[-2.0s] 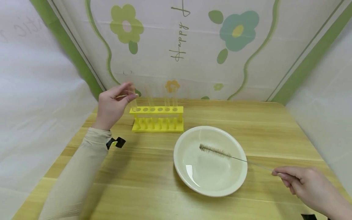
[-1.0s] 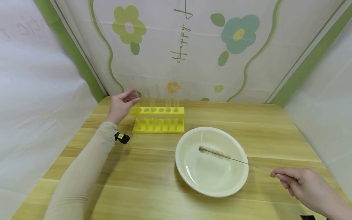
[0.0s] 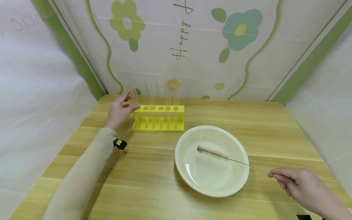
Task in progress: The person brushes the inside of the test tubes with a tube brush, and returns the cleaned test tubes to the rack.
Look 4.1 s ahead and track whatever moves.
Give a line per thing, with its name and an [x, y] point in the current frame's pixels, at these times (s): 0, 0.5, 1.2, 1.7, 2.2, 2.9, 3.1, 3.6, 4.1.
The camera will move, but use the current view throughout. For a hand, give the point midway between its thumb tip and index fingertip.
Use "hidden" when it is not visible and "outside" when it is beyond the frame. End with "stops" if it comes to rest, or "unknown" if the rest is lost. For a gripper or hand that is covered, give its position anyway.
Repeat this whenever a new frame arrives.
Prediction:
wire-handled tube brush: [229, 159] [228, 159] [221, 158] [220, 158] [224, 156] [233, 145] [233, 147] [232, 150] [230, 154]
clear glass test tube: [152, 106] [152, 106] [153, 104] [152, 101] [146, 83] [166, 130] [166, 131] [167, 132] [167, 135]
left hand: [133, 97] [148, 100] [153, 98] [154, 96] [151, 79] [170, 133] [171, 134] [171, 134] [172, 138]
right hand: [279, 179] [273, 177] [258, 165] [264, 165] [262, 166] [286, 163] [288, 165] [293, 167] [296, 170]

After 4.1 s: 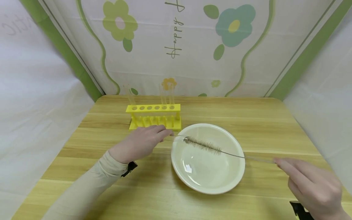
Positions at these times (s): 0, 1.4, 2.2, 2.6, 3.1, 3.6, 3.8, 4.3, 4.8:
wire-handled tube brush: [223, 152] [208, 151] [198, 151] [193, 149] [197, 150] [197, 149] [195, 148] [194, 147] [192, 147]
clear glass test tube: [162, 134] [170, 137] [178, 140] [183, 141] [186, 142] [185, 141] [185, 142] [182, 141] [178, 141]
left hand: [167, 137] [177, 139] [184, 141] [184, 141] [191, 143] [190, 142] [189, 141] [185, 141] [182, 141]
right hand: [287, 166] [259, 158] [246, 160] [237, 159] [234, 157] [233, 158] [233, 157] [232, 154] [231, 161]

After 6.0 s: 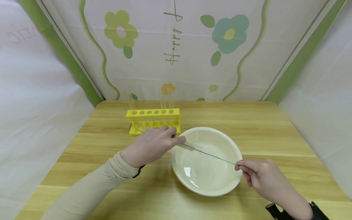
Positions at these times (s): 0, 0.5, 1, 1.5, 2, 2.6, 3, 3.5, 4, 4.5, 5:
wire-handled tube brush: [201, 152] [205, 153] [207, 154] [207, 153] [208, 153] [207, 152] [203, 156] [198, 155] [195, 155] [196, 155] [195, 147]
clear glass test tube: [171, 139] [169, 138] [168, 137] [167, 134] [166, 136] [165, 136] [170, 141] [174, 142] [178, 146] [183, 145] [182, 141]
left hand: [174, 139] [175, 138] [172, 137] [174, 136] [173, 137] [173, 139] [174, 142] [177, 143] [183, 147] [186, 147] [185, 140]
right hand: [243, 169] [249, 173] [251, 175] [248, 177] [253, 172] [258, 167] [255, 166] [245, 160] [235, 159] [230, 159] [229, 154]

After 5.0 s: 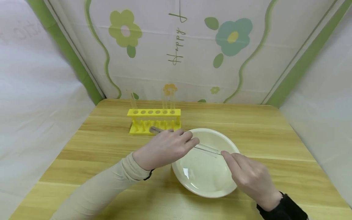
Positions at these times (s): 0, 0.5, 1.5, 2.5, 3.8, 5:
wire-handled tube brush: [197, 148] [194, 148] [197, 148] [206, 153] [211, 156] [201, 159]
clear glass test tube: [184, 141] [181, 141] [174, 137] [172, 135] [171, 135] [181, 145]
left hand: [187, 140] [184, 140] [180, 139] [177, 136] [179, 137] [181, 145]
right hand: [231, 155] [230, 159] [237, 167] [247, 177] [255, 177] [247, 169]

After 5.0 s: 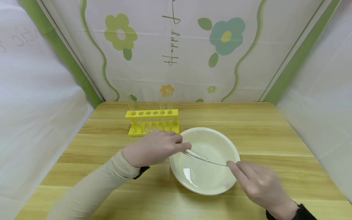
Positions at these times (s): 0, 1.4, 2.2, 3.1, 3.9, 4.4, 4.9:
wire-handled tube brush: [196, 157] [192, 149] [190, 147] [196, 147] [203, 150] [206, 153] [215, 157]
clear glass test tube: [177, 144] [179, 140] [178, 139] [169, 134] [168, 134] [166, 135] [165, 136]
left hand: [177, 144] [181, 140] [181, 138] [173, 135] [174, 136] [170, 136] [169, 136]
right hand: [240, 165] [224, 159] [223, 161] [237, 165] [245, 169] [250, 172] [262, 176]

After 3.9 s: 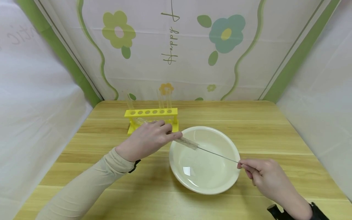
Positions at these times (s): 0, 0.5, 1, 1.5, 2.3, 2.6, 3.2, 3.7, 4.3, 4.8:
wire-handled tube brush: [203, 150] [206, 152] [215, 157] [238, 154] [236, 153] [235, 152] [231, 154] [229, 153] stops
clear glass test tube: [167, 134] [165, 134] [165, 136] [162, 130] [159, 121] [140, 105] [139, 95] [143, 103] [144, 110] [143, 104]
left hand: [174, 135] [170, 136] [168, 135] [167, 136] [166, 122] [149, 99] [143, 89] [145, 97] [147, 105] [143, 101]
right hand: [245, 168] [250, 172] [262, 175] [291, 175] [288, 175] [286, 173] [278, 173] [277, 172] [275, 173] [273, 174]

